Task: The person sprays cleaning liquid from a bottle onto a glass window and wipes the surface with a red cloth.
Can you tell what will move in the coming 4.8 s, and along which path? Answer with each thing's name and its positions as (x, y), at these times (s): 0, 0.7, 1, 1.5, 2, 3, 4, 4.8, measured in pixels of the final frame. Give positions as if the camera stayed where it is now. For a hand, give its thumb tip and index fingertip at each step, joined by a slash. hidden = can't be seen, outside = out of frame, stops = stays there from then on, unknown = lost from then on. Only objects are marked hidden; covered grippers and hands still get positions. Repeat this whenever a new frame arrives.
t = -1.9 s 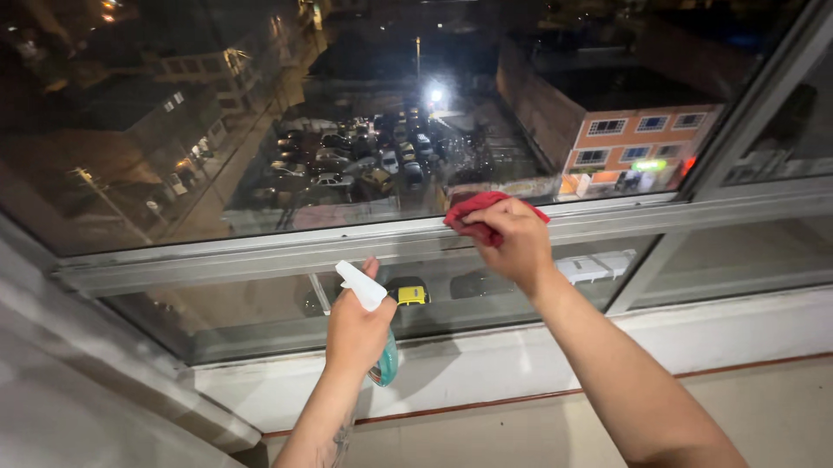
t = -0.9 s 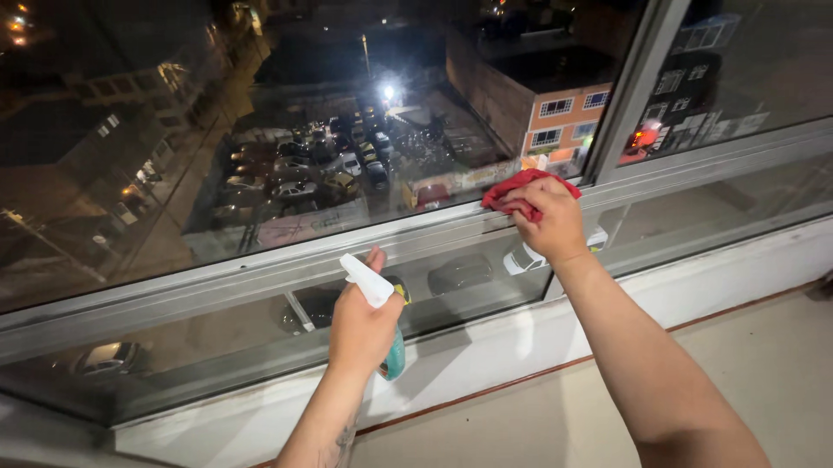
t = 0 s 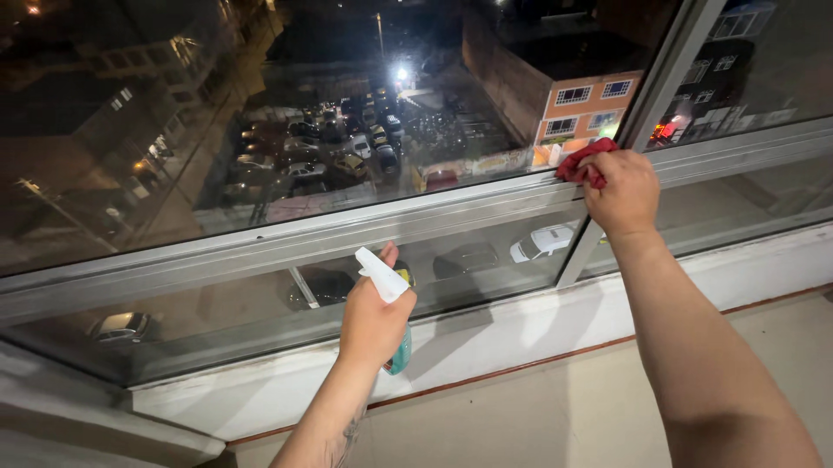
teal spray bottle with white nozzle: (389, 313) (393, 310) (381, 319) (356, 321) (307, 338) (212, 407) (180, 396) (188, 387)
red cloth: (586, 161) (552, 164) (494, 172) (407, 195) (321, 211) (121, 263) (221, 283) (227, 354)
left hand: (409, 294)/(395, 251) (412, 292)/(399, 248) (399, 304)/(385, 258) (371, 304)/(354, 261) (325, 309)/(308, 281) (214, 385)/(196, 327) (186, 350)/(152, 325) (204, 346)/(211, 360)
right hand: (587, 170)/(586, 173) (541, 180)/(532, 173) (483, 189)/(472, 185) (389, 212)/(383, 215) (310, 235)/(300, 229) (126, 291)/(90, 279) (223, 259)/(220, 235) (303, 325)/(289, 320)

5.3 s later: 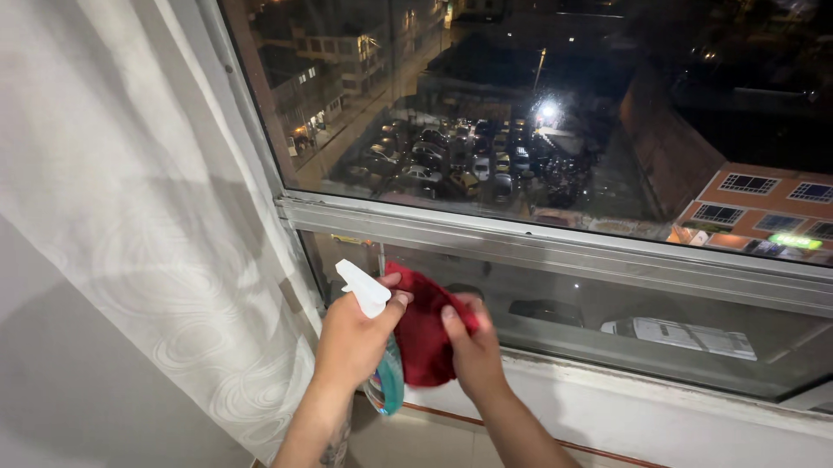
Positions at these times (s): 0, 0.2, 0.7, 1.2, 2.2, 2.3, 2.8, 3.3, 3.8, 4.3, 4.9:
teal spray bottle with white nozzle: (375, 337) (378, 337) (370, 345) (353, 361) (353, 373) (355, 372) (353, 376) (355, 379) (363, 382) (391, 373) (441, 359)
red cloth: (424, 325) (455, 345) (417, 197) (334, 220) (314, 218) (317, 209) (314, 208) (305, 199) (320, 221) (383, 225) (481, 235)
left hand: (403, 295)/(409, 287) (401, 304)/(411, 292) (388, 312)/(405, 301) (367, 327)/(376, 307) (370, 342)/(380, 319) (371, 341)/(381, 318) (370, 347)/(383, 324) (367, 358)/(382, 329) (375, 360)/(392, 336) (407, 352)/(425, 335) (463, 334)/(479, 325)
right hand: (446, 307)/(444, 305) (481, 287)/(479, 293) (380, 216)/(389, 201) (323, 237)/(308, 193) (343, 206)/(333, 197) (349, 191)/(339, 184) (303, 258)/(297, 192) (343, 202)/(317, 172) (351, 213)/(341, 203) (404, 223)/(406, 207) (501, 239)/(504, 225)

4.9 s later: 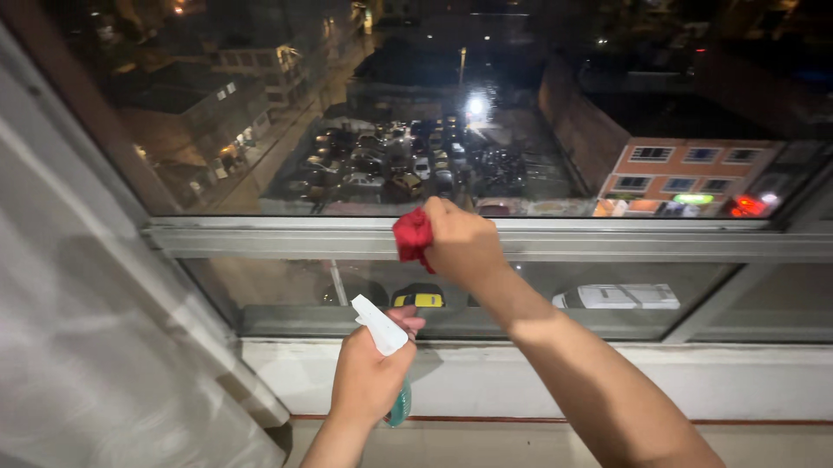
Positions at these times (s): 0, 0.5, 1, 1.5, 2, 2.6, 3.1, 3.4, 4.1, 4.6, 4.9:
teal spray bottle with white nozzle: (389, 363) (420, 363) (441, 363) (453, 362) (462, 363) (466, 365) (495, 364) (474, 363) (462, 366) (403, 357) (363, 352)
red cloth: (414, 235) (518, 235) (596, 239) (661, 239) (680, 239) (690, 283) (557, 344) (549, 340) (503, 317) (354, 318) (315, 322)
left hand: (407, 335)/(423, 323) (435, 344)/(456, 329) (456, 345)/(474, 322) (469, 347)/(493, 331) (480, 350)/(498, 325) (487, 350)/(504, 323) (512, 362)/(544, 338) (498, 351)/(514, 328) (462, 369)/(476, 331) (380, 343)/(374, 311) (347, 342)/(337, 313)
right hand: (434, 236)/(434, 222) (529, 244)/(538, 233) (611, 247)/(614, 237) (672, 247)/(674, 235) (683, 247)/(690, 234) (703, 270)/(712, 277) (577, 312)/(576, 295) (563, 303)/(555, 289) (457, 339)/(439, 309) (380, 310)/(376, 307) (333, 302)/(334, 306)

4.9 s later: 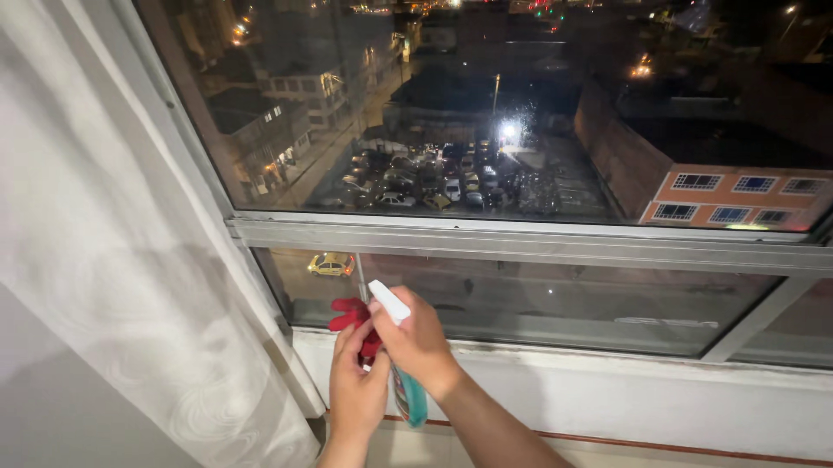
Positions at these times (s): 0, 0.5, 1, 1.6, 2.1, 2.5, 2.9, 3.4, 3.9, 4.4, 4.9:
teal spray bottle with white nozzle: (402, 356) (397, 357) (455, 358) (536, 373) (586, 385) (653, 399) (612, 398) (532, 373) (518, 381) (521, 394) (526, 387)
red cloth: (357, 325) (350, 331) (406, 326) (479, 331) (534, 329) (582, 338) (577, 323) (573, 349) (593, 381) (671, 268) (700, 303)
left hand: (386, 347)/(377, 318) (378, 345)/(366, 321) (424, 342)/(415, 315) (488, 340)/(482, 314) (546, 346)/(546, 318) (591, 358)/(593, 328) (606, 400)/(614, 329) (541, 365)/(555, 334) (523, 370)/(553, 337) (525, 393)/(563, 361) (529, 387)/(566, 361)
right hand: (377, 305)/(376, 310) (375, 301)/(373, 309) (446, 302)/(440, 319) (538, 311)/(525, 318) (600, 318)/(586, 328) (684, 333)/(659, 339) (606, 344)/(617, 313) (623, 348)/(603, 315) (612, 354)/(613, 340) (679, 261)/(701, 256) (703, 293)/(719, 290)

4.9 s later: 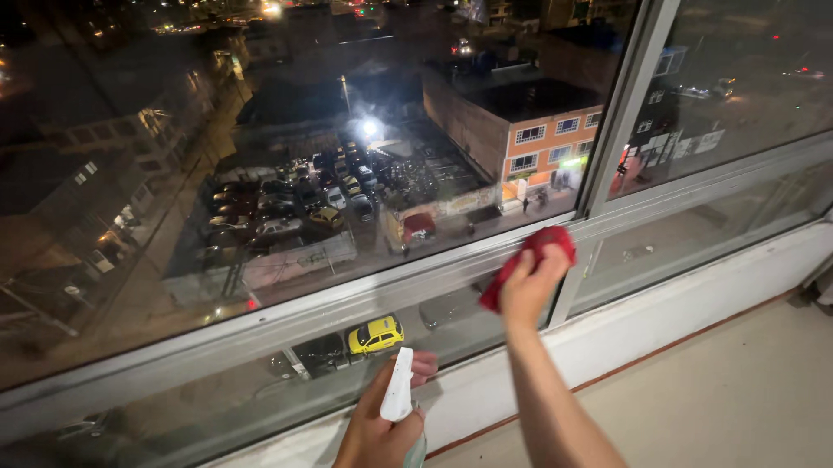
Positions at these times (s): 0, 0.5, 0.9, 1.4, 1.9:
teal spray bottle with white nozzle: (404, 416) (432, 402) (422, 404) (437, 396) (438, 400)
red cloth: (530, 263) (460, 295) (575, 261) (498, 293) (474, 303)
left hand: (408, 414)/(431, 374) (437, 399)/(460, 362) (423, 408)/(451, 372) (440, 399)/(466, 363) (440, 402)/(468, 363)
right hand: (529, 254)/(539, 247) (453, 296)/(461, 286) (596, 240)/(612, 235) (514, 272)/(516, 271) (485, 296)/(493, 283)

